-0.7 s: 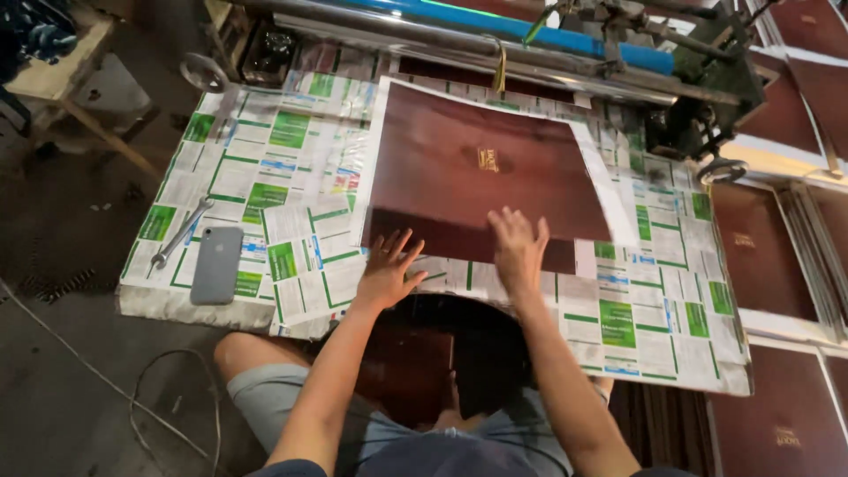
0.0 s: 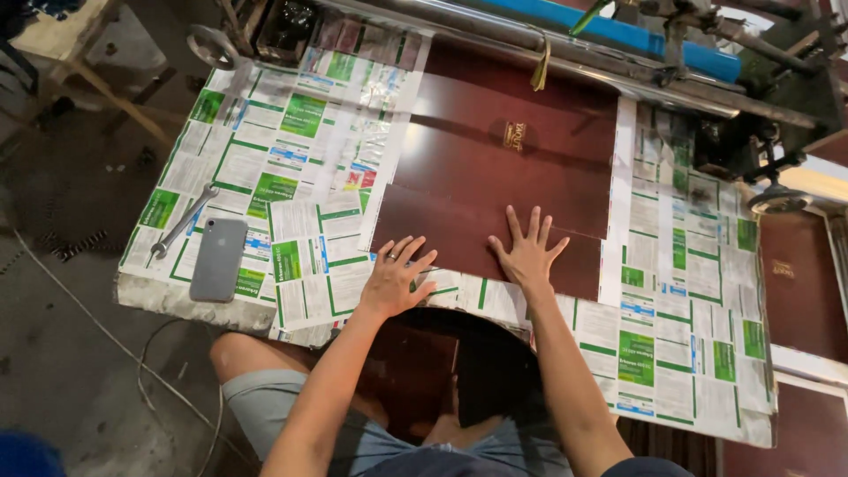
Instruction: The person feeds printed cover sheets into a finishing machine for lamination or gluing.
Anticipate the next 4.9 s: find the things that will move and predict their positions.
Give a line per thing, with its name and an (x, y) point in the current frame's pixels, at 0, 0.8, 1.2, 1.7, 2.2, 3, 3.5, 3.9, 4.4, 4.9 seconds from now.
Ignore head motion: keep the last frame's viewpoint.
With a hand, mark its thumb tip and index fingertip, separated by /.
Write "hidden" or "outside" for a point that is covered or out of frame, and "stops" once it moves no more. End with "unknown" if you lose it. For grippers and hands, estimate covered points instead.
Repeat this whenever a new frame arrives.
maroon cover sheet with gold logo: (514, 135) (532, 108) (532, 108) hidden hidden hidden hidden hidden hidden hidden
maroon cover sheet with gold logo: (484, 245) (509, 230) (514, 230) (508, 186) (515, 131) (527, 89) (527, 89) hidden hidden hidden
maroon cover sheet with gold logo: hidden hidden (487, 283) (483, 279) (497, 234) (500, 233) (506, 213) (510, 191) (514, 141) (525, 110)
maroon cover sheet with gold logo: hidden hidden hidden hidden hidden hidden hidden (483, 273) (493, 255) (506, 223)
left hand: (432, 284)/(433, 252) (429, 271)/(425, 248) (433, 288)/(440, 268) (439, 298)/(439, 262) (438, 297)/(439, 263) (442, 290)/(440, 265) (427, 280)/(419, 246) (443, 304)/(450, 273) (444, 300)/(448, 275) (438, 291)/(444, 261)
right hand: (489, 239)/(510, 207) (478, 291)/(500, 243) (520, 252)/(511, 237) (491, 273)/(507, 241) (495, 228)/(517, 195) (489, 313)/(495, 267) (513, 269)/(508, 260) (526, 260)/(515, 236) (494, 243)/(512, 210) (494, 206)/(519, 176)

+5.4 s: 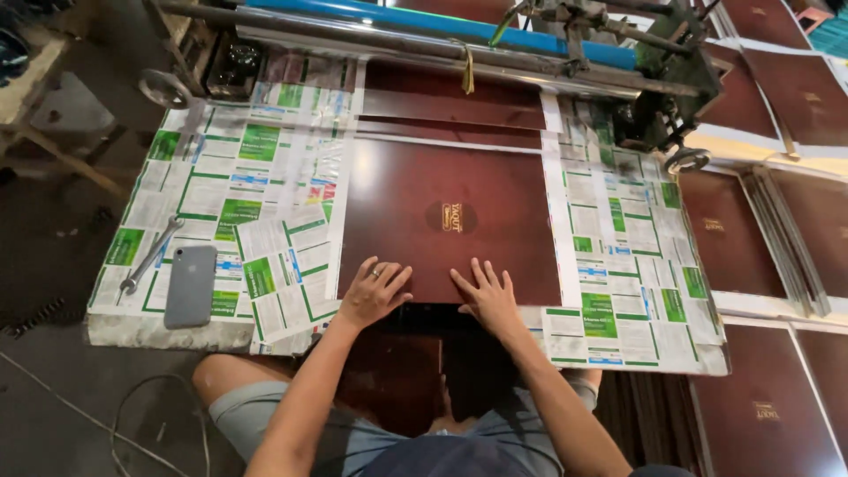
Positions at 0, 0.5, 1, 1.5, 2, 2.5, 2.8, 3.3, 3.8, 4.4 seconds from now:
maroon cover sheet with gold logo: (452, 219) (445, 167) (450, 129) (446, 95) (446, 95) hidden hidden hidden hidden hidden
maroon cover sheet with gold logo: hidden hidden (441, 231) (450, 192) (440, 207) (450, 177) (451, 176) (446, 131) (453, 99) (453, 99)
left hand: (408, 295)/(407, 269) (407, 280)/(398, 248) (416, 283)/(404, 243) (414, 288)/(403, 248) (397, 294)/(404, 280) (381, 300)/(384, 280) (374, 309)/(358, 268) (377, 317)/(357, 269) (377, 318)/(355, 270) (371, 314)/(351, 265)
right hand: (462, 310)/(453, 271) (470, 250)/(467, 228) (448, 227)/(462, 196) (439, 220)/(459, 184) (461, 309)/(459, 269) (496, 246)/(484, 227) (463, 277)/(474, 244) (458, 225)/(471, 194) (451, 196)/(467, 167) (418, 366)/(433, 327)

